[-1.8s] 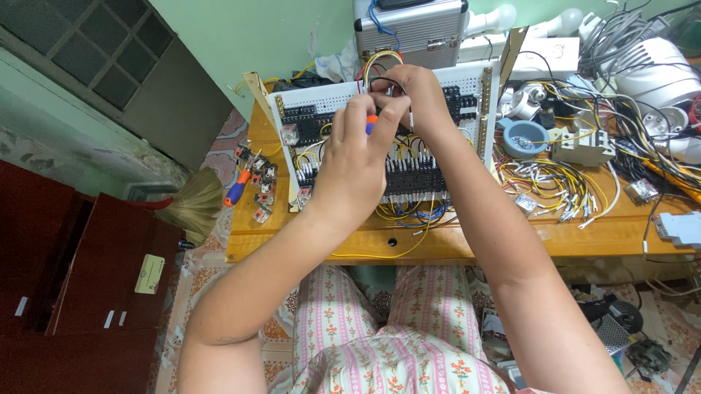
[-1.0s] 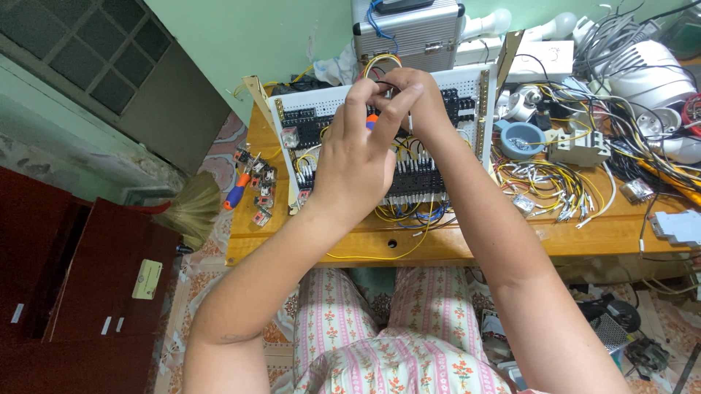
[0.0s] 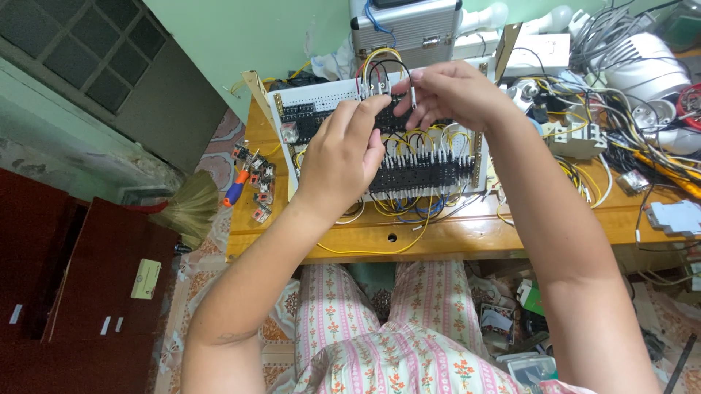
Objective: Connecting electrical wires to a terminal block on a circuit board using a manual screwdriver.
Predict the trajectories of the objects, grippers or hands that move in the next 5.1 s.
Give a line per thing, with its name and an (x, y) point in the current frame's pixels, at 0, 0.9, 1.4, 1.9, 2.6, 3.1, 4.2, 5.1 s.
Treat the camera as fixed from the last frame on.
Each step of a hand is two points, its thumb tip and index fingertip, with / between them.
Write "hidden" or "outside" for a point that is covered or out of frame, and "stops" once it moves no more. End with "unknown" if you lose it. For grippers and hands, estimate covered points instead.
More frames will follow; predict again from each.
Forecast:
orange and blue screwdriver: hidden hidden (396, 107) (413, 101) (431, 103) (423, 101) (406, 102) (419, 104)
left hand: (373, 132)/(385, 100) (391, 144)/(395, 128) (401, 129)/(399, 115) (414, 119)/(416, 106) (446, 110)/(449, 94) (434, 129)/(444, 79) (411, 104)/(404, 81) (423, 115)/(429, 86)
right hand: (412, 74)/(395, 95) (407, 80)/(414, 73) (407, 72)/(418, 69) (407, 76)/(419, 72) (408, 76)/(419, 71) (406, 75)/(418, 71) (410, 75)/(420, 70) (410, 81)/(421, 80)

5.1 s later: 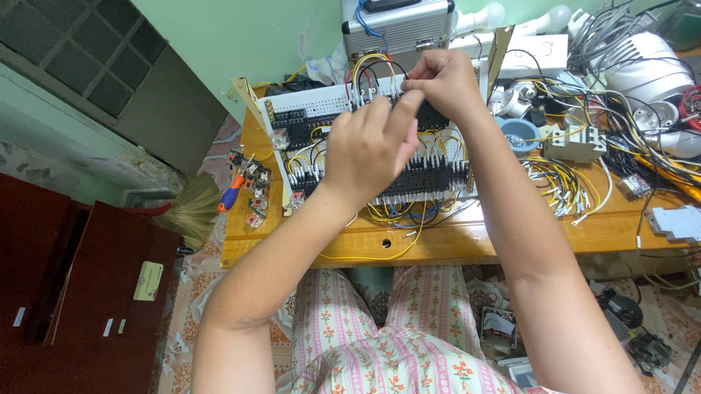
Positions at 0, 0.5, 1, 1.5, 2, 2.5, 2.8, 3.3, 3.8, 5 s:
orange and blue screwdriver: (405, 111) (412, 112) (407, 107) (415, 110) (419, 118) (410, 130) (346, 257) (354, 331) (351, 329) (357, 344)
left hand: (411, 122)/(415, 93) (429, 135)/(442, 82) (434, 120)/(431, 84) (415, 113)/(429, 93) (420, 111)/(433, 108) (412, 153)/(413, 135) (328, 255)/(328, 252) (341, 320)/(342, 318) (337, 320)/(337, 317) (345, 336)/(344, 334)
right hand: (402, 85)/(412, 84) (404, 84)/(413, 83) (406, 82)/(413, 82) (407, 82)/(413, 82) (407, 81)/(414, 81) (403, 86)/(417, 81) (402, 84)/(413, 80) (428, 103)/(432, 92) (584, 189)/(578, 187) (581, 138)/(578, 136)

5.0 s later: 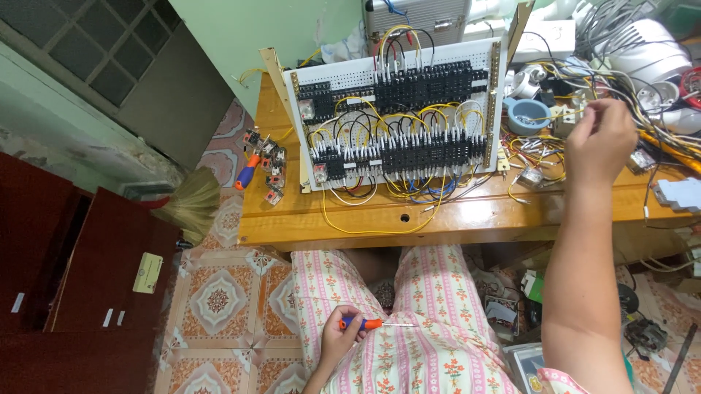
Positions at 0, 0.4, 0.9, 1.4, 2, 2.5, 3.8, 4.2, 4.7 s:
orange and blue screwdriver: (372, 324) (374, 321) (387, 311) (379, 324) (384, 300) (388, 296) (403, 262) (416, 252) (410, 240)
short yellow wire with white ends: hidden hidden hidden hidden hidden hidden (430, 194) (421, 206) (425, 211)
left hand: (360, 316)/(359, 315) (361, 314)/(359, 311) (377, 301)/(374, 298) (368, 315)/(365, 312) (369, 294)/(368, 291) (375, 287)/(373, 285) (393, 244)/(392, 241) (416, 230)/(416, 235) (412, 222)/(408, 223)
right hand: (594, 114)/(591, 112) (543, 131)/(544, 133) (544, 150)/(547, 145) (565, 143)/(564, 140) (557, 123)/(551, 119) (548, 133)/(546, 134) (433, 181)/(422, 180) (430, 206)/(421, 197) (425, 197)/(417, 195)

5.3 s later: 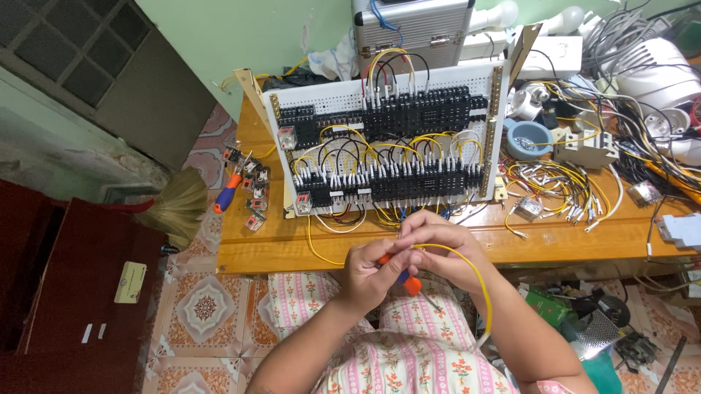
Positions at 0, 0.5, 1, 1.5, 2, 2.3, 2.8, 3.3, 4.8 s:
orange and blue screwdriver: (411, 285) (405, 266) (358, 142) (376, 133) (400, 132) (394, 131) stops
short yellow wire with white ends: (473, 268) (436, 208) (408, 90) (431, 82) (433, 78) (433, 77) (431, 76) (428, 74) (413, 78)
left hand: (413, 250)/(417, 252) (402, 242)/(405, 239) (357, 169)/(350, 148) (375, 154)/(369, 138) (432, 146)/(413, 140) (420, 147)/(406, 129) (409, 151)/(415, 116) (394, 152)/(390, 116) (418, 147)/(416, 119)
right hand: (413, 258)/(401, 245) (401, 226)/(400, 234) (392, 90)/(394, 85) (384, 92)/(386, 84) (385, 92)/(386, 83) (385, 92)/(386, 85) (385, 92)/(386, 85) (387, 91)/(385, 83) (383, 98)/(391, 92)

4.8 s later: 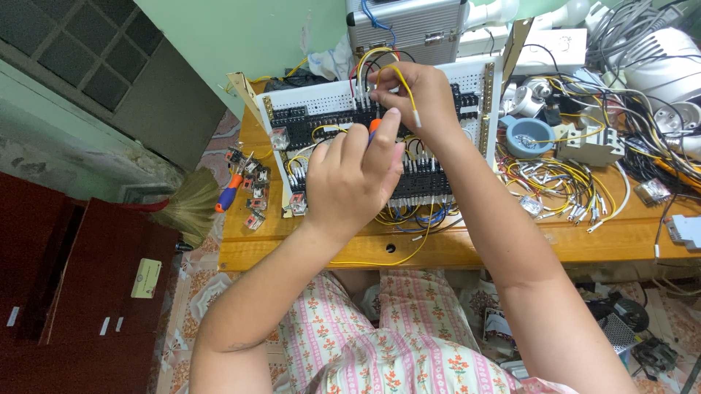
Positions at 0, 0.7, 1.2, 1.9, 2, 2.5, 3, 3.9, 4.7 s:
orange and blue screwdriver: (375, 126) (380, 124) (376, 124) (370, 123) (377, 122) (380, 141) (376, 119) (369, 120) (375, 136)
short yellow wire with white ends: (401, 76) (405, 71) (400, 71) (402, 69) (398, 68) (399, 72) (399, 70) (401, 73) (409, 103)
left hand: (399, 144)/(393, 117) (385, 137)/(382, 95) (380, 149)/(387, 116) (389, 134)/(398, 94) (376, 149)/(408, 109) (371, 149)/(427, 109) (375, 141)/(416, 93) (372, 146)/(402, 99) (393, 159)/(384, 142)
right hand: (372, 96)/(379, 90) (387, 95)/(372, 88) (372, 94)/(375, 87) (374, 97)/(374, 88) (372, 97)/(373, 88) (385, 95)/(373, 86) (380, 95)/(372, 87) (372, 96)/(373, 87) (442, 136)/(421, 120)

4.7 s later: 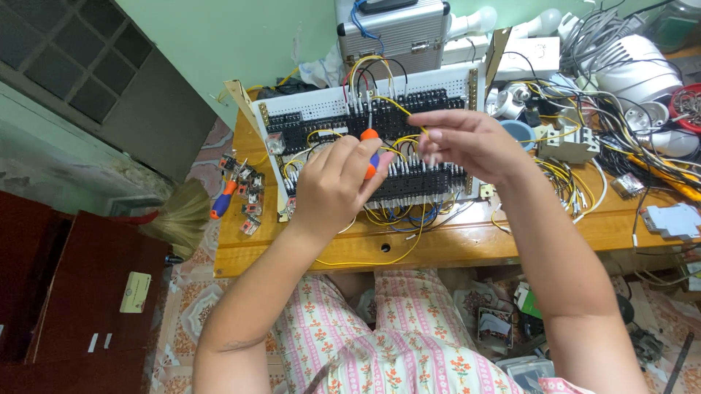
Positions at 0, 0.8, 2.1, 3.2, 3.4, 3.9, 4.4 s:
orange and blue screwdriver: (369, 138) (368, 142) hidden (422, 117) (416, 116) (401, 125) (384, 136)
short yellow wire with white ends: (400, 107) (394, 52) stops
left hand: (387, 159)/(378, 143) (384, 161)/(374, 151) (418, 136)/(424, 119) (436, 144)/(448, 97) (450, 138)/(440, 89) (440, 127)/(422, 102) (380, 153)/(367, 138)
right hand: (431, 137)/(411, 122) (412, 76)/(417, 63) (404, 80)/(410, 65) stops

